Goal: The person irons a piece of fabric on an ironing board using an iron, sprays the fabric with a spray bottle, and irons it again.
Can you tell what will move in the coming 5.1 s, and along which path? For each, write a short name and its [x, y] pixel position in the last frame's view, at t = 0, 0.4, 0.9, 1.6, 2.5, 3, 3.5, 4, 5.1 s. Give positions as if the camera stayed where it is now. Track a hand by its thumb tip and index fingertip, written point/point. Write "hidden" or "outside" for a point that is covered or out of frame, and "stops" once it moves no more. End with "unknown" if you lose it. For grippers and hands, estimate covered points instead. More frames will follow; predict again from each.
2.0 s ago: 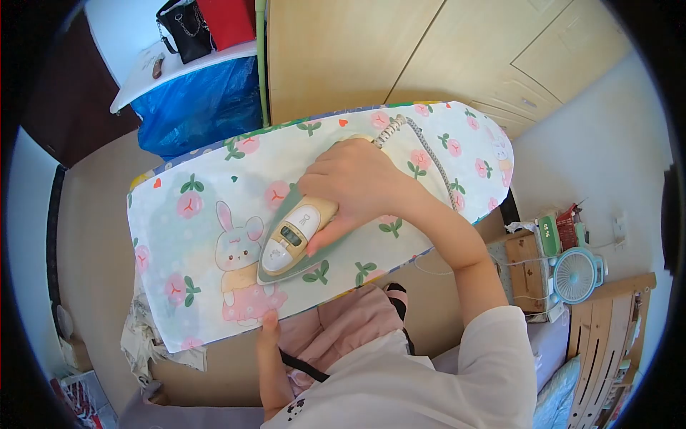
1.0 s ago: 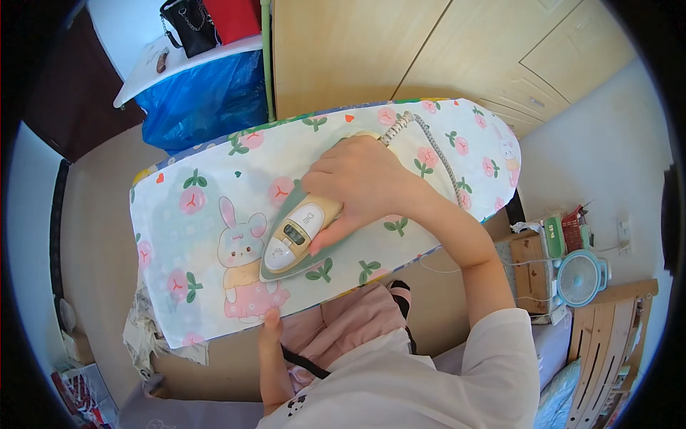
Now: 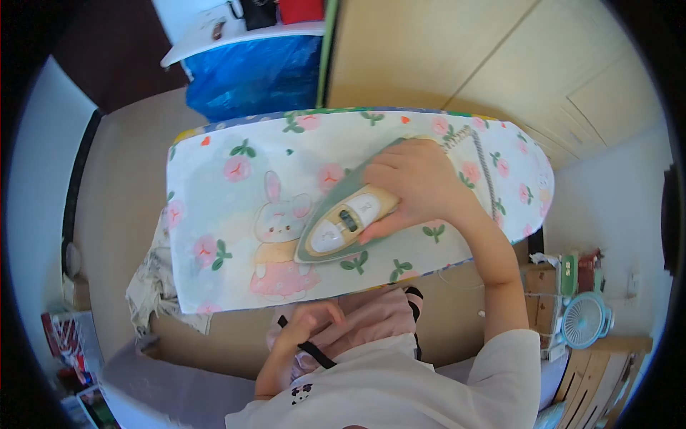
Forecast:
green and cream steam iron: [362, 206] [349, 215] [363, 170] [451, 142] [405, 189] [431, 136] [446, 122] [448, 127] [439, 132]
left hand: [318, 329]/[340, 330] [268, 278]/[247, 238] [284, 285]/[244, 228] [375, 333]/[374, 326] [324, 284]/[330, 290] [324, 287]/[329, 288] [326, 289]/[334, 287] [325, 288]/[332, 294] [317, 285]/[326, 289]
right hand: [367, 235]/[378, 188] [366, 238]/[374, 186] [359, 171]/[389, 130] [466, 127]/[480, 115] [402, 192]/[436, 162] [427, 121]/[455, 109] [437, 101]/[469, 103] [437, 104]/[467, 103] [439, 118]/[461, 105]

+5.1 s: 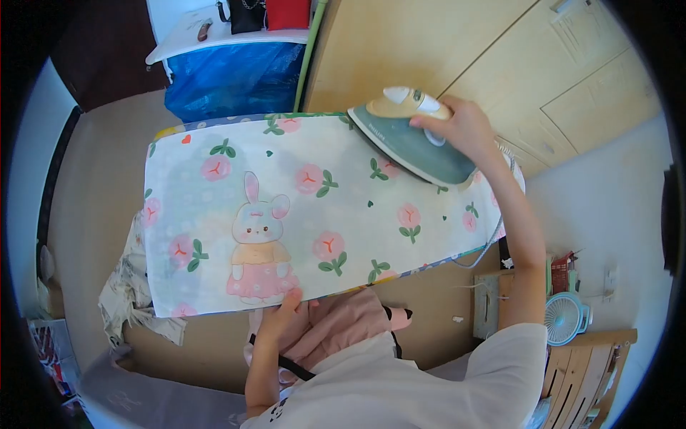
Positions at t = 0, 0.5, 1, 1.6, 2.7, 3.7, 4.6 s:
green and cream steam iron: [416, 136] [414, 142] [413, 143] [415, 143] [411, 143] [429, 133] [359, 188]
right hand: [417, 122]/[437, 111] [433, 151]/[418, 108] [427, 147]/[415, 105] [428, 150]/[419, 108] [411, 120]/[411, 106] [420, 110]/[437, 108] [369, 187]/[385, 157]

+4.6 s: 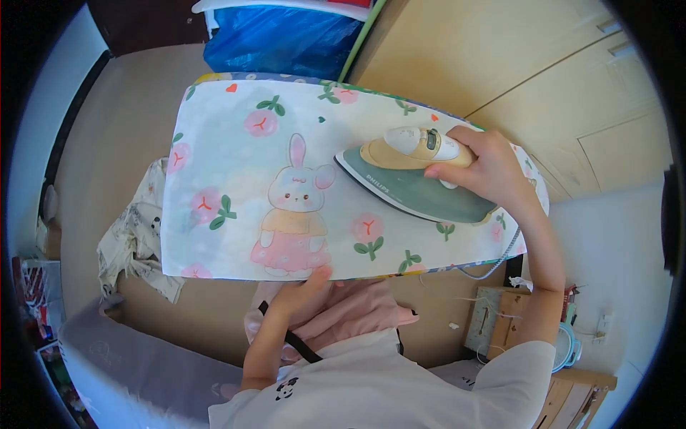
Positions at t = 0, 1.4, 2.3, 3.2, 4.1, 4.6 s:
green and cream steam iron: [416, 175] [403, 196] [412, 181] [447, 171] [446, 181] [439, 190]
left hand: [326, 265]/[335, 273] [326, 267]/[338, 273] [328, 268]/[336, 272] [326, 268]/[332, 264] [326, 254]/[330, 235] [325, 255]/[328, 235]
right hand: [429, 176]/[445, 150] [421, 201]/[436, 164] [424, 181]/[441, 148] [456, 150]/[471, 151] [451, 164]/[465, 156] [450, 180]/[459, 164]

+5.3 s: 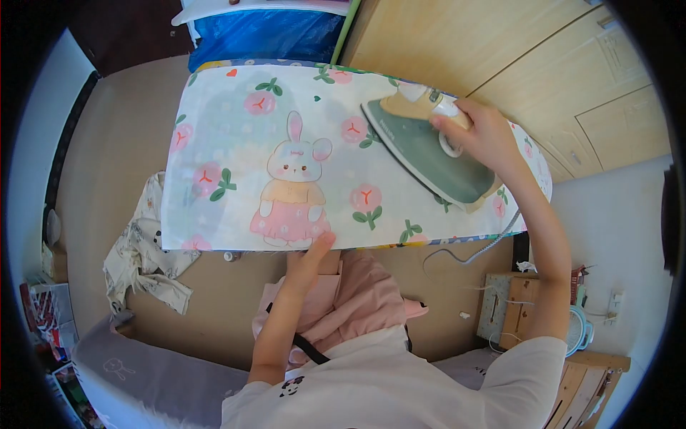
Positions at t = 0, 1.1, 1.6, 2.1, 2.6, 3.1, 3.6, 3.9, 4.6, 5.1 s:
green and cream steam iron: [431, 146] [434, 147] [433, 148] [438, 149] [440, 153] [437, 153] [438, 148] [435, 151] [417, 155] [441, 121]
left hand: [329, 237]/[320, 213] [248, 230]/[239, 206] [254, 216]/[257, 190] [249, 217]/[249, 189] [249, 213]/[258, 193] [262, 220]/[275, 197] [289, 215]/[302, 199] [300, 238]/[312, 208] [292, 221]/[294, 206] [295, 219]/[305, 204]
right hand: [434, 126]/[449, 119] [433, 116]/[440, 111] [433, 114]/[444, 120] [438, 114]/[447, 111] [438, 116]/[440, 108] [440, 115]/[444, 115] [434, 114]/[442, 111] [437, 124]/[442, 113] [434, 133]/[435, 112] [437, 87]/[451, 90]

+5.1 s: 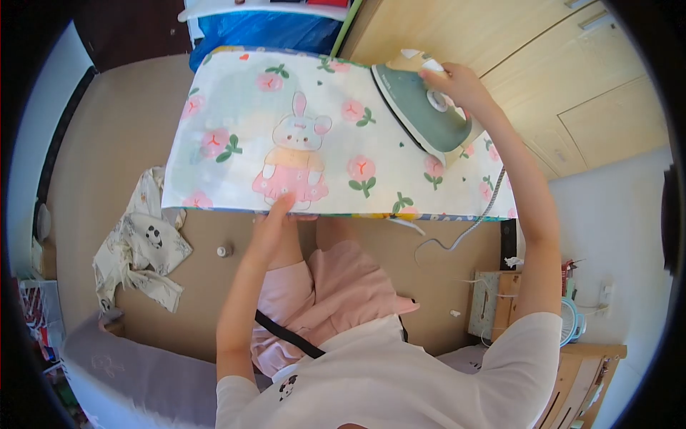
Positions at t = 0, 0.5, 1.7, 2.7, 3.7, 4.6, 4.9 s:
green and cream steam iron: [426, 107] [468, 99] [422, 112] [479, 100] [427, 104] stops
left hand: [289, 195]/[298, 183] [294, 231]/[315, 227] [254, 164]/[232, 110] [250, 164]/[235, 105] [327, 223]/[334, 205] [331, 223]/[330, 213] [327, 224]/[332, 211]
right hand: [421, 75]/[435, 80] [466, 78]/[477, 81] [424, 99]/[431, 82] [484, 85]/[490, 77] [440, 66]/[445, 81] [445, 68]/[453, 85] [445, 68]/[453, 86]

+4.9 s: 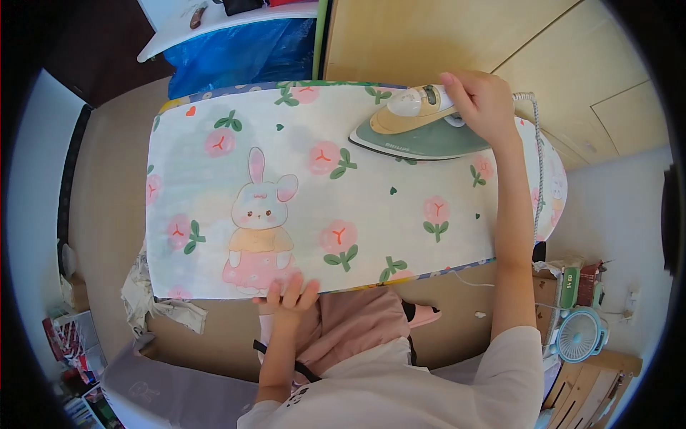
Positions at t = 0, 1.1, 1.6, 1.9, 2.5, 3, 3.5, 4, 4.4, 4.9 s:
left hand: [316, 282]/[315, 278] [451, 277]/[438, 231] [432, 248]/[424, 216] [431, 248]/[424, 214] [429, 250]/[425, 216] [425, 251]/[426, 221] [428, 273]/[431, 239] [419, 295]/[429, 276] [417, 278]/[424, 261] [417, 276]/[423, 257]

